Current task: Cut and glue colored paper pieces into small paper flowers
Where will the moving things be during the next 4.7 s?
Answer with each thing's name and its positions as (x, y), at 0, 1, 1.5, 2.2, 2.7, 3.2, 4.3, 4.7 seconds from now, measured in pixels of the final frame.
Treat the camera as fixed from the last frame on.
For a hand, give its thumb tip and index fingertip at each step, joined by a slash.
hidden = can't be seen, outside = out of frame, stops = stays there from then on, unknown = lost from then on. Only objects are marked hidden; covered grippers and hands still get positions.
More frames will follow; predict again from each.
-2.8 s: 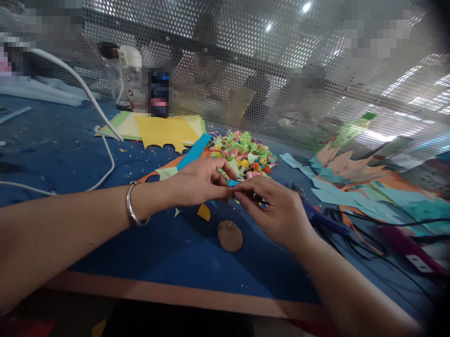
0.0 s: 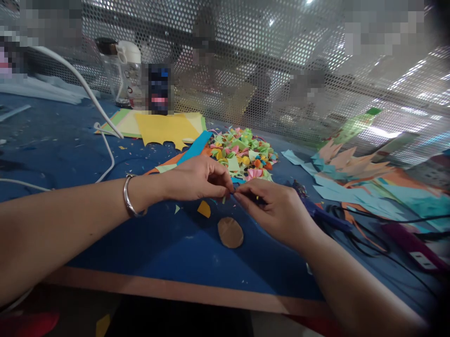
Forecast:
thin light green paper strip: (231, 194) (231, 193) (230, 195) (230, 197) (229, 196) (231, 191) (226, 181) (230, 183)
left hand: (229, 197)/(233, 196) (226, 199)/(230, 193) (227, 203)/(229, 192) (227, 199)/(228, 190) (227, 199)/(226, 189) (228, 202)/(233, 187) (225, 186)/(224, 165) (225, 186)/(225, 162)
right hand: (239, 195)/(235, 200) (238, 196)/(233, 199) (238, 198)/(236, 203) (237, 198)/(235, 203) (237, 198)/(234, 202) (240, 195)/(237, 201) (241, 188)/(242, 199) (243, 188)/(244, 199)

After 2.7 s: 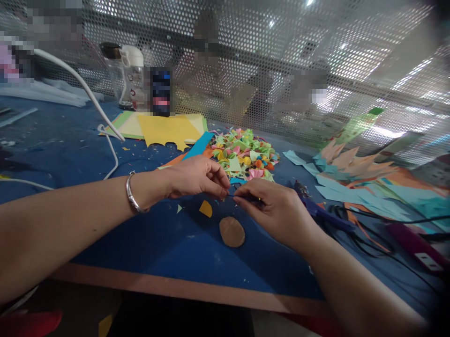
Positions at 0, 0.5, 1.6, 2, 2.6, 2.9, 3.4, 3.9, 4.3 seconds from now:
thin light green paper strip: (231, 196) (232, 191) (227, 181) (231, 183) (233, 185) (231, 184) (230, 182) (233, 184) (231, 185)
left hand: (228, 198)/(228, 189) (230, 202)/(234, 186) (226, 185)/(225, 165) (227, 186)/(226, 162) (230, 192)/(231, 168) (231, 194)/(233, 180) (230, 195)/(233, 178) (236, 175)/(240, 175) (237, 176)/(236, 162)
right hand: (238, 197)/(236, 202) (241, 195)/(238, 201) (242, 188)/(243, 198) (244, 188)/(245, 198) (244, 188)/(247, 200) (244, 188)/(247, 200) (243, 188)/(247, 200) (246, 187)/(248, 200) (243, 190)/(244, 202)

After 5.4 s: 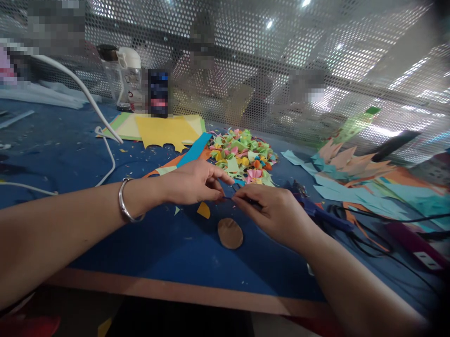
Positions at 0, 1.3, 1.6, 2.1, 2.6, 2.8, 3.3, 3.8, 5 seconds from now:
left hand: (224, 201)/(236, 186) (228, 195)/(232, 182) (228, 196)/(233, 180) (230, 197)/(232, 180) (227, 195)/(230, 180) (227, 196)/(228, 181) (226, 197)/(231, 178) (229, 192)/(231, 173) (224, 201)/(228, 182)

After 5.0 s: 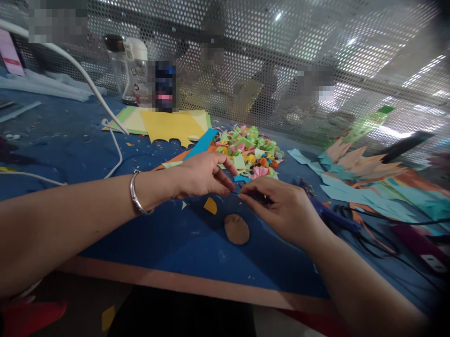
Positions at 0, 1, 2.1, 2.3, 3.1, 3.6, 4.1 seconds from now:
thin light green paper strip: (236, 193) (237, 193) (237, 188) (239, 186) (243, 178) (245, 166) (228, 170)
left hand: (232, 197)/(236, 178) (234, 193)/(236, 170) (232, 194)/(237, 180) (232, 189)/(239, 178) (224, 173)/(224, 164) (229, 180)/(231, 172) (232, 188)/(231, 170)
right hand: (243, 195)/(242, 199) (243, 194)/(243, 200) (245, 192)/(243, 197) (247, 191)/(244, 197) (252, 185)/(253, 192) (259, 177)/(260, 183) (250, 185)/(252, 192)

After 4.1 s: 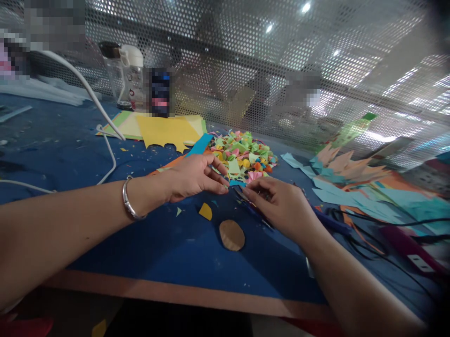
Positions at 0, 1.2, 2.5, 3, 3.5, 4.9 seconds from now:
thin light green paper strip: (222, 176) (227, 178) (234, 187) (237, 187) stops
left hand: (227, 194)/(226, 175) (234, 195)/(235, 177) (239, 189)/(234, 188) (240, 188)/(233, 189) (239, 199)/(232, 196) (244, 203)/(235, 197)
right hand: (244, 191)/(247, 197) (240, 194)/(239, 201) (238, 190)/(239, 196) (241, 188)/(241, 194) (241, 192)/(238, 193) (242, 192)/(241, 196)

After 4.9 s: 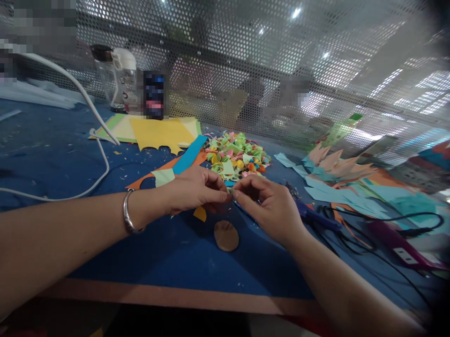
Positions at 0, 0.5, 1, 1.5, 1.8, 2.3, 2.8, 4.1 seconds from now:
thin light green paper strip: (230, 191) (231, 192) (213, 206) stops
small yellow paper wedge: (200, 213) (200, 213) (200, 213) (212, 204) (229, 186) (234, 180) (236, 182) (238, 187)
left hand: (237, 204)/(229, 198) (235, 200)/(228, 200) (214, 200)/(213, 197) (211, 206)/(208, 205) (227, 192)/(222, 190) (232, 184)/(231, 180) (231, 184)/(232, 185) (237, 190)/(231, 189)
right hand: (235, 193)/(234, 197) (235, 193)/(234, 197) (229, 203)/(227, 206) (231, 200)/(227, 202) (231, 194)/(231, 198) (233, 188)/(233, 192) (236, 187)/(236, 193) (241, 194)/(238, 197)

